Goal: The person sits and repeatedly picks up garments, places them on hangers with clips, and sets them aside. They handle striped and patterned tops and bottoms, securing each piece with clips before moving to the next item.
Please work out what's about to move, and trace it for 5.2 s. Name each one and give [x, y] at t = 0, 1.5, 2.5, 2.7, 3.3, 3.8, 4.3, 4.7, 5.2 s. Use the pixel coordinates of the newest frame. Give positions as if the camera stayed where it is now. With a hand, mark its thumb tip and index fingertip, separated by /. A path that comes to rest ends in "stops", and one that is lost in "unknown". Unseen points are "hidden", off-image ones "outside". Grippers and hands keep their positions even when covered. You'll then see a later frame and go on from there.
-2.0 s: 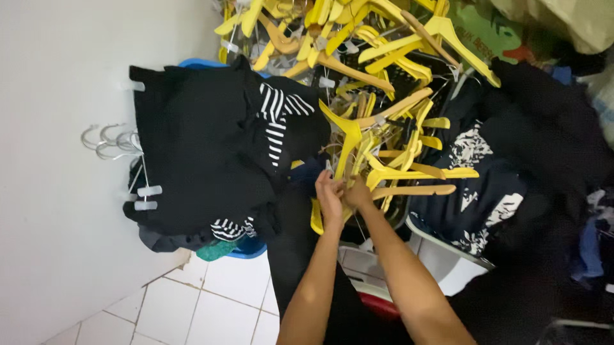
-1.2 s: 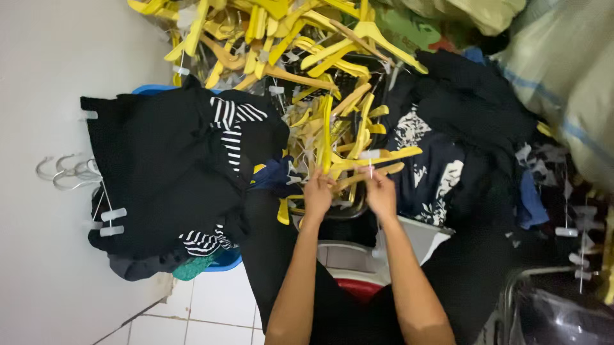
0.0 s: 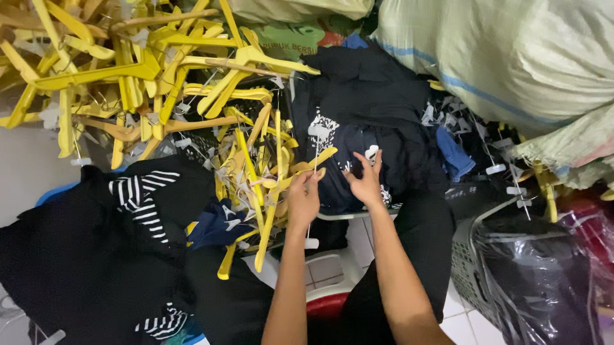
metal hanger with white clips: [315, 177] [246, 212] [281, 202] [304, 177] [329, 185] [349, 175] [333, 203] [332, 221] [322, 185]
navy garment with white floral print: [347, 163] [314, 206] [304, 233] [304, 233] [302, 241] [305, 235] [269, 220] [309, 215] [276, 217]
left hand: [315, 174]/[316, 172] [243, 209]/[253, 198] [255, 217]/[259, 193] [245, 222]/[261, 213] [267, 224]/[273, 225] [282, 240]/[273, 218] [226, 226]/[218, 189] [292, 205]/[297, 192] [236, 218]/[243, 200]
right hand: [346, 172]/[356, 152] [280, 212]/[289, 192] [281, 203]/[274, 205] [300, 184]/[290, 186] [333, 186]/[321, 185] [346, 181]/[337, 180] [336, 218]/[332, 218] [340, 233]/[333, 234] [313, 196]/[315, 184]

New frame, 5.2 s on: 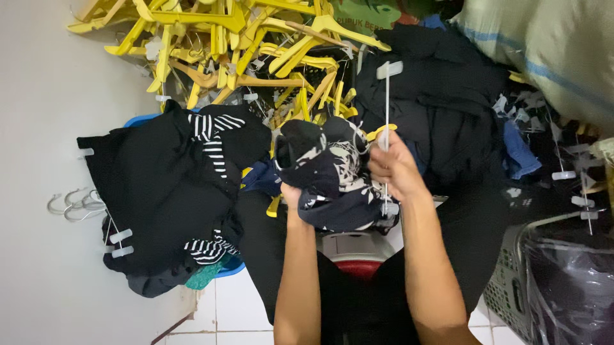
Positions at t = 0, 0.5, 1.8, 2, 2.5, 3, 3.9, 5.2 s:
metal hanger with white clips: [386, 142] [364, 146] [354, 174] [380, 160] [387, 153] [386, 154] [364, 170] [453, 141]
navy garment with white floral print: [328, 174] [341, 181] [341, 200] [343, 191] [344, 188] [342, 187] [323, 191] [358, 179]
left hand: [290, 170]/[300, 155] [334, 167]/[330, 170] [339, 169]/[331, 164] [334, 181]/[318, 163] [309, 156]/[313, 157] [316, 162]/[310, 164] [269, 160]/[272, 160] [311, 173]/[303, 168]
right hand: [375, 151]/[378, 140] [356, 162]/[348, 149] [336, 188]/[335, 173] [358, 161]/[360, 156] [362, 159]/[369, 152] [361, 161]/[365, 154] [347, 189]/[352, 167] [422, 138]/[441, 146]

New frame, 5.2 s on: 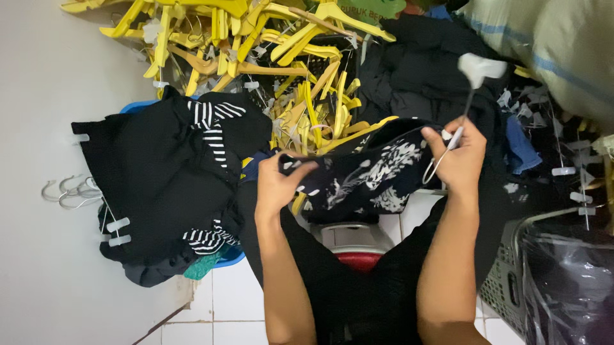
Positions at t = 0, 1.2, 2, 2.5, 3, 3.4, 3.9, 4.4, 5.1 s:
metal hanger with white clips: [457, 136] [366, 159] [362, 144] [379, 162] [385, 161] [390, 164] [388, 175] [386, 174] [385, 164]
navy garment with white floral print: [360, 172] [337, 193] [338, 187] [344, 197] [340, 195] [338, 196] [338, 202] [337, 200] [338, 196]
left hand: [312, 166]/[303, 161] [320, 171]/[318, 160] [313, 151]/[308, 138] [334, 163]/[333, 149] [330, 163]/[327, 160] [326, 167]/[325, 150] [329, 187]/[320, 172] [327, 171]/[314, 167] [325, 168]/[323, 165]
right hand: [425, 132]/[444, 141] [358, 161]/[355, 165] [385, 139]/[419, 104] [345, 158]/[343, 140] [355, 161]/[353, 146] [359, 163]/[354, 149] [343, 199]/[337, 184] [345, 198]/[337, 182] [353, 162]/[352, 146]

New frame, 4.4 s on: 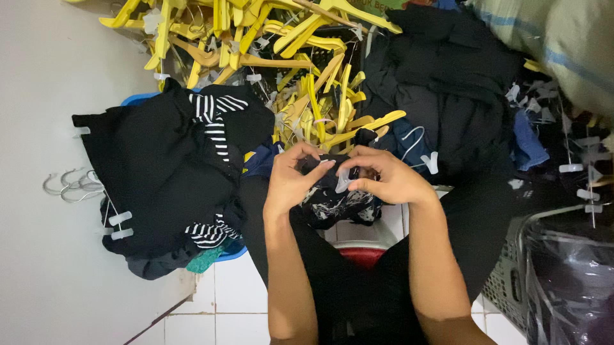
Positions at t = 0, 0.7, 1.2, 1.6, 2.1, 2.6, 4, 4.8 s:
metal hanger with white clips: [391, 168] [390, 158] [384, 156] [384, 155] [383, 156] [378, 158] [346, 154] [328, 133]
navy garment with white floral print: [341, 195] [342, 191] [341, 192] [340, 193] [342, 194] [343, 193] [331, 188] [334, 177]
left hand: [331, 165]/[318, 161] [328, 162]/[327, 158] [326, 161]/[325, 156] [327, 164]/[328, 157] [331, 164]/[328, 154] [325, 162]/[325, 153] [278, 144]/[282, 141] [237, 143]/[246, 141]
right hand: [349, 193]/[341, 176] [357, 155]/[356, 139] [351, 159]/[352, 150] [351, 157]/[354, 153] [348, 157]/[349, 153] [341, 164]/[338, 154] [346, 166]/[346, 157] [400, 142]/[387, 130]

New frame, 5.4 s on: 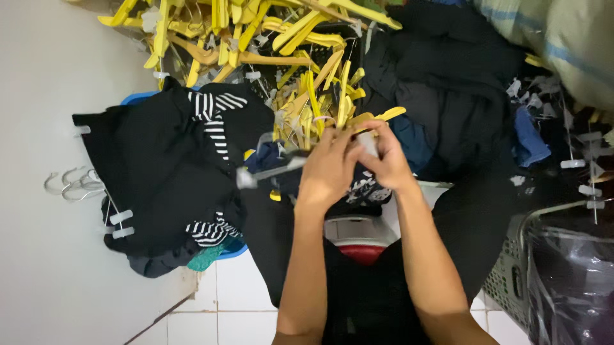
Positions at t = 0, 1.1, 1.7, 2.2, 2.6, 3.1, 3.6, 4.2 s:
metal hanger with white clips: [307, 161] [295, 170] [294, 171] [295, 171] [295, 169] [302, 161] [309, 164] [308, 165]
left hand: [357, 147]/[355, 136] [336, 143]/[334, 143] [333, 142]/[331, 143] [332, 142]/[332, 143] [336, 142]/[337, 138] [335, 141]/[328, 124] [349, 148]/[343, 130] [351, 147]/[351, 134]
right hand: [360, 157]/[360, 128] [377, 157]/[382, 144] [378, 164]/[383, 155] [378, 158]/[390, 147] [377, 156]/[377, 148] [365, 149]/[366, 140] [364, 149]/[366, 140] [364, 154]/[368, 147]

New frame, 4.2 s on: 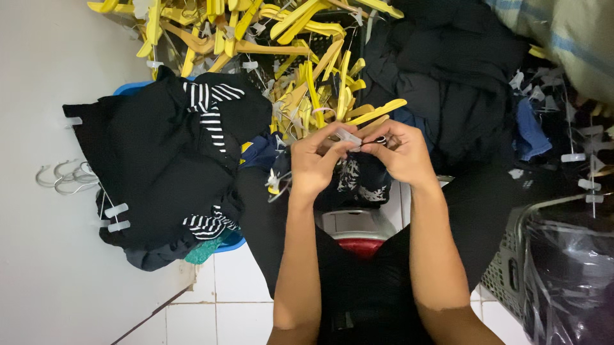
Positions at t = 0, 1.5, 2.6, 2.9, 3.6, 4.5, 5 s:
metal hanger with white clips: [307, 160] [293, 170] [348, 117] [355, 126] [337, 129] [391, 89] [358, 95]
navy garment with white floral print: [351, 174] [351, 175] [363, 159] [360, 163] [348, 171] [365, 155] [355, 156]
left hand: [351, 142]/[352, 129] [354, 142]/[350, 137] [323, 155]/[328, 156] [320, 137]/[272, 116] [281, 143]/[242, 127] [312, 171]/[306, 138] [272, 135]/[249, 127]
right hand: [365, 149]/[369, 141] [366, 145]/[368, 139] [434, 108]/[426, 112] [446, 110]/[432, 118] [417, 128]/[412, 127] [484, 110]/[473, 112] [443, 110]/[437, 110]

